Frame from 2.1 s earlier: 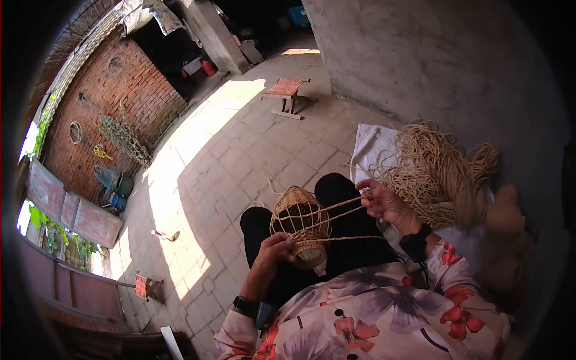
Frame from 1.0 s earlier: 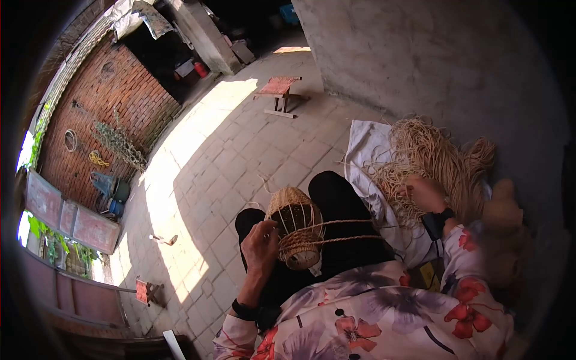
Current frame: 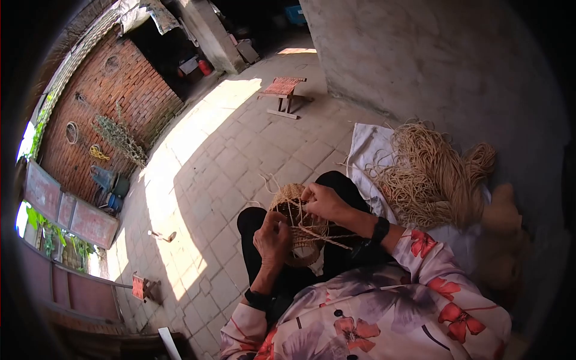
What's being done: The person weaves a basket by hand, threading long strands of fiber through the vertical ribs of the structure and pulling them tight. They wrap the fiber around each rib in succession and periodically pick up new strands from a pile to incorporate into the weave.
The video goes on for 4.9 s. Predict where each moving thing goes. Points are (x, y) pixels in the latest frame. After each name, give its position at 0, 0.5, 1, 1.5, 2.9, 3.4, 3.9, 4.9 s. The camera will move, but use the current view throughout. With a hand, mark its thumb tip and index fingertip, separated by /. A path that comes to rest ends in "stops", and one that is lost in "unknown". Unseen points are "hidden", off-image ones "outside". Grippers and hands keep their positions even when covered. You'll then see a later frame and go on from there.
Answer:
twisted fiber strand: (311, 232) (305, 256) (287, 247) (352, 206) (342, 220) (332, 196) (329, 204) (320, 215)
left hand: (282, 222)/(281, 220) (282, 225)/(281, 223) (274, 234)/(271, 234) (275, 233)/(270, 234) (277, 219)/(274, 212) (281, 232)/(279, 225) (303, 226)/(301, 224) (288, 236)/(290, 230)
right hand: (306, 208)/(306, 200) (318, 213)/(319, 211) (311, 213)/(311, 208) (440, 180)/(442, 185) (355, 214)/(357, 209) (324, 204)/(314, 210) (336, 195)/(335, 200) (332, 219)/(330, 221)

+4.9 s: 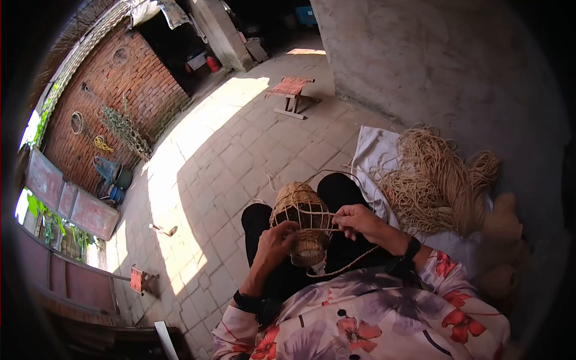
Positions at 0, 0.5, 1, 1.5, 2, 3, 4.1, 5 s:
twisted fiber strand: (326, 214) (314, 209) (314, 213) (360, 221) (334, 214) (320, 186) (303, 205) (351, 210)
left hand: (293, 234)/(295, 228) (302, 234)/(305, 232) (291, 239)/(295, 238) (291, 238)/(293, 236) (305, 223)/(311, 216) (287, 233)/(289, 229) (294, 218)/(295, 216) (282, 217)/(280, 210)
right hand: (337, 218)/(335, 221) (316, 202)/(318, 203) (328, 213)/(323, 205) (439, 198)/(441, 206) (342, 211)/(335, 218) (318, 213)/(314, 206) (309, 209)/(309, 209) (419, 193)/(419, 203)

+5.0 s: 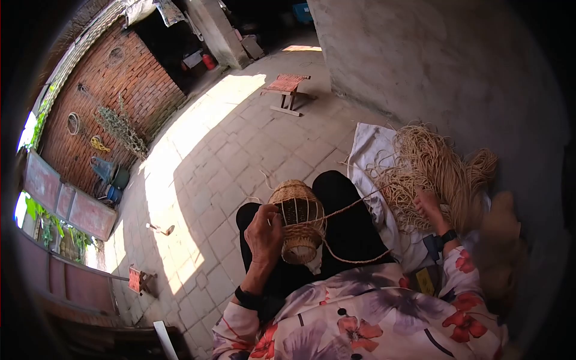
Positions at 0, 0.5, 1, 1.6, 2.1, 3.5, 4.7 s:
woven basket: (297, 220) (298, 221) (295, 226) (298, 230) (300, 238) (292, 209) (295, 216)
twisted fiber strand: (347, 208) (328, 202) (328, 202) (328, 188) stops
twisted fiber strand: (353, 262) (324, 241) (316, 210) (308, 203) (320, 186) (310, 199) (349, 217)
left hand: (276, 217)/(273, 210) (280, 222)/(282, 215) (286, 224)/(281, 215) (292, 221)/(288, 217) (291, 219)/(288, 213) (313, 229)/(303, 224) (303, 234)/(296, 227)
right hand: (416, 191)/(416, 201) (330, 255)/(327, 229) (320, 217)/(316, 219) (312, 198)/(309, 199) (293, 209)/(297, 209) (312, 209)/(312, 206) (387, 204)/(384, 196)

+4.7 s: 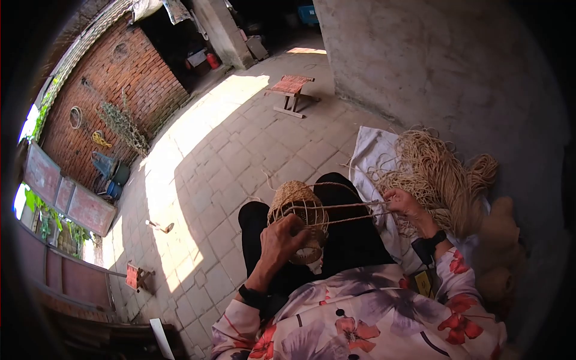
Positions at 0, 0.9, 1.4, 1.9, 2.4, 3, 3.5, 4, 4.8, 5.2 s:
woven basket: (300, 214) (303, 227) (309, 226) (306, 233) (303, 209) (297, 205) (300, 212) (302, 210) (311, 224) (310, 231)
twisted fiber strand: (351, 218) (316, 215) (310, 209) (306, 175) (332, 206) (308, 202) (339, 222) (356, 220) (329, 204) (309, 197)
left hand: (307, 233)/(300, 226) (292, 234)/(291, 232) (303, 221)/(302, 221) (291, 225)/(292, 222) (312, 225)/(311, 222) (312, 223)/(307, 222) (313, 234)/(307, 228) (312, 230)/(309, 225) (307, 221)/(306, 219) (304, 222)/(306, 219)
right hand: (389, 205)/(386, 198) (334, 201)/(326, 209) (308, 196)/(307, 197) (294, 210)/(291, 202) (345, 204)/(344, 205) (309, 210)/(309, 209) (358, 222)/(349, 217) (400, 197)/(393, 209) (336, 196)/(335, 200) (307, 215)/(309, 211)

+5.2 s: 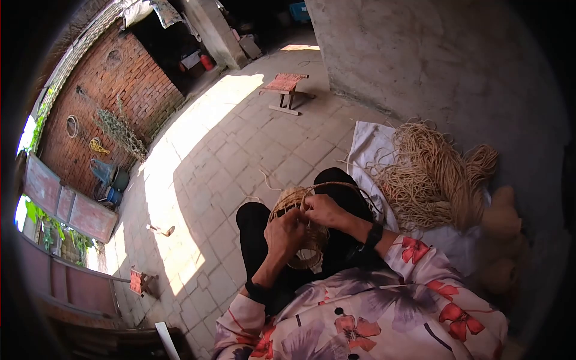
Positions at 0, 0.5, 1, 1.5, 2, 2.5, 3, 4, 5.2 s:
woven basket: (307, 230) (298, 222) (299, 206) (301, 224) (297, 212) (297, 225) (306, 222) (302, 219) (294, 212)
twisted fiber strand: (304, 196) (310, 210) (318, 195) (297, 184) (353, 214) (325, 209) (327, 196) (321, 209) (301, 208)
left hand: (300, 222)/(302, 219) (290, 227)/(289, 224) (313, 222)/(308, 219) (292, 218)/(290, 213) (300, 228)/(298, 223) (293, 239)/(294, 231) (305, 219)/(304, 217) (290, 216)/(289, 210) (297, 223)/(294, 218)
right hand: (304, 215)/(305, 210) (323, 212)/(320, 213) (325, 185)/(322, 186) (294, 205)/(291, 201) (395, 183)/(390, 188) (330, 205)/(320, 214) (327, 195)/(325, 196) (339, 212)/(337, 211) (311, 210)/(311, 201)

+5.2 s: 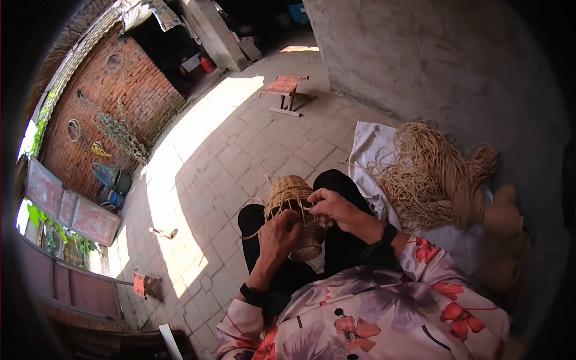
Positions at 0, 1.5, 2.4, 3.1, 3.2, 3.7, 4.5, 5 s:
woven basket: (296, 213) (307, 221) (303, 218) (296, 210) (295, 210) (300, 221) (292, 225) (297, 236)
twisted fiber strand: (302, 209) (330, 181) (332, 233) (304, 205) (324, 190) (328, 201) (300, 170) (274, 180)
left hand: (299, 224)/(295, 218) (303, 217)/(302, 215) (307, 226)/(305, 225) (288, 211)/(290, 211) (286, 214)/(288, 214) (294, 227)/(296, 228) (291, 236)/(292, 235) (287, 235)/(289, 235)
right hand: (313, 211)/(312, 202) (325, 188)/(322, 189) (358, 181)/(355, 178) (318, 202)/(318, 198) (339, 182)/(339, 182) (338, 211)/(334, 215) (283, 207)/(286, 206) (282, 219)/(280, 212)

